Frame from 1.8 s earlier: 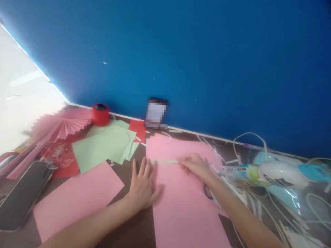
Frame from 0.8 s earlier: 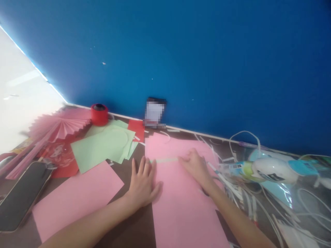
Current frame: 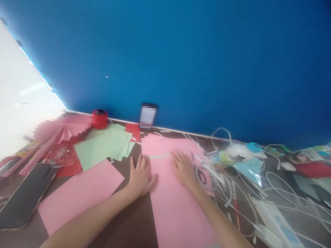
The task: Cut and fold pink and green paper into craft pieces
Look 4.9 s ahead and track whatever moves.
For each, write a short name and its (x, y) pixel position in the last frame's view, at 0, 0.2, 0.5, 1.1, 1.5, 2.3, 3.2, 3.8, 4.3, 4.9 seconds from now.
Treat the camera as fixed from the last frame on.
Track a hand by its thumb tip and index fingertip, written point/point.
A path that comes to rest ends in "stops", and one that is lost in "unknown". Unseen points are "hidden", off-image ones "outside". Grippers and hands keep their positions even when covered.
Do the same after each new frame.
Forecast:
short pale green paper strip: hidden hidden hidden hidden (178, 148) (169, 164) (171, 164) (170, 165) (172, 166) (176, 166)
left hand: (156, 173)/(150, 156) (156, 173)/(149, 157) (158, 176)/(153, 157) (162, 180)/(158, 166) (154, 171)/(157, 166) (166, 163)/(167, 166) (169, 165)/(167, 167) (170, 168)/(171, 169) (169, 167)/(169, 170) (169, 166)/(168, 169)
right hand: (174, 160)/(171, 152) (171, 161)/(170, 151) (172, 152)/(170, 147) (172, 132)/(167, 132) (177, 146)/(173, 143) (175, 168)/(169, 164) (178, 166)/(174, 162) (173, 168)/(169, 166) (177, 166)/(175, 166) (205, 168)/(206, 158)

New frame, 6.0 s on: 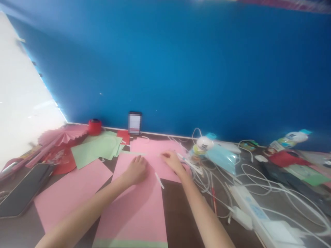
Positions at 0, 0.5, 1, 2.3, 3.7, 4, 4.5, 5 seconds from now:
short pale green paper strip: hidden (146, 155) (147, 154) (151, 154) (153, 155) stops
left hand: (146, 170)/(148, 165) (149, 168)/(149, 163) (149, 168)/(148, 162) (146, 168)/(149, 158) (146, 167)/(150, 156) stops

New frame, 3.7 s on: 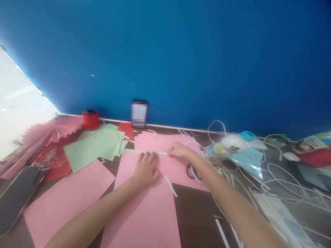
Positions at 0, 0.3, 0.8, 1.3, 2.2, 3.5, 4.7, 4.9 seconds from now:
pink paper sheet with green edge: (143, 197) (143, 197) (143, 197) (143, 197) (143, 197) (152, 207) (154, 215) (154, 217)
pale green paper strip: (134, 152) (134, 152) (134, 152) (134, 152) (134, 152) (129, 161) (126, 168) (125, 169)
short pale green paper strip: (162, 154) (162, 154) (162, 155) (162, 154) (162, 153) (165, 158) stops
left hand: (155, 169)/(159, 154) (156, 169)/(159, 154) (155, 170)/(159, 155) (155, 169)/(159, 154) (156, 168)/(159, 155) (160, 159)/(156, 158) (165, 161)/(167, 162) (165, 160)/(167, 160)
right hand: (170, 154)/(172, 156) (170, 154)/(173, 156) (170, 154)/(171, 156) (171, 155)/(173, 156) (167, 151)/(165, 151) (177, 159)/(173, 155) (170, 161)/(168, 159) (169, 162)/(167, 161)

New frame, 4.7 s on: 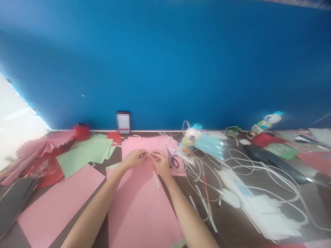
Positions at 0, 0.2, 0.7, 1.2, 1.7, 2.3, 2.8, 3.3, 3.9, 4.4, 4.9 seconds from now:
pink paper sheet with green edge: (141, 202) (141, 203) (140, 204) (141, 205) (142, 204) (131, 179) (129, 179) stops
pale green paper strip: (115, 166) (114, 167) (114, 167) (115, 167) (126, 161) (122, 146) (123, 146) (123, 145) hidden hidden hidden
short pale green paper strip: (147, 156) (148, 155) (148, 156) (147, 157) (147, 157) (140, 145) (140, 144) (141, 143) hidden hidden hidden
white tape backing strip: (156, 180) (156, 180) (156, 180) (156, 180) (156, 180) (156, 180) (149, 159) hidden hidden hidden hidden
left hand: (147, 155)/(149, 157) (147, 155)/(149, 155) (147, 156)/(151, 155) (143, 150)/(144, 152) (135, 179)/(130, 167) (125, 167)/(126, 157) (126, 168)/(126, 160) (125, 169)/(126, 159) (125, 169)/(128, 159) stops
right hand: (151, 156)/(150, 154) (150, 156)/(149, 155) (151, 157)/(149, 158) (151, 156)/(150, 157) (161, 152)/(159, 148) (150, 161)/(153, 159) (154, 160)/(154, 160) (158, 157)/(157, 157) unknown

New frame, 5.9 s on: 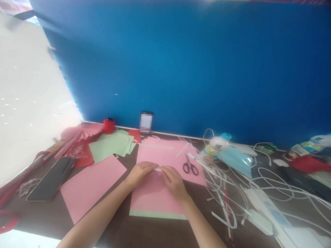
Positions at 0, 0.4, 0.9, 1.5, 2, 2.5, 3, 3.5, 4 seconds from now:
thin white tape roll: (159, 169) (159, 168) (159, 167) (158, 167) (158, 166) (160, 168) (163, 172) (162, 172) (166, 170)
left hand: (153, 171)/(159, 166) (153, 170)/(159, 167) (151, 169)/(157, 166) (151, 167)/(156, 162) (150, 167)/(155, 162) (153, 168)/(157, 165) (142, 160)/(137, 153) (142, 158)/(143, 153) (149, 149)/(149, 146)
right hand: (164, 173)/(159, 167) (165, 172)/(160, 167) (167, 172)/(167, 163) (166, 171)/(163, 168) (165, 172)/(163, 168) (167, 170)/(166, 168) stops

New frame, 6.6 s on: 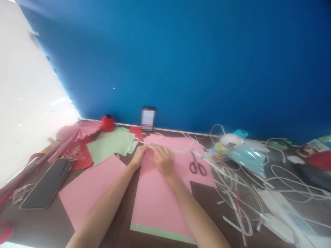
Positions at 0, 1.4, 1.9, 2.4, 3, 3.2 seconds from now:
right hand: (156, 150)/(154, 147) (155, 150)/(153, 148) (156, 150)/(154, 147) (154, 152)/(153, 148) (154, 152)/(154, 145) (162, 152)/(163, 142)

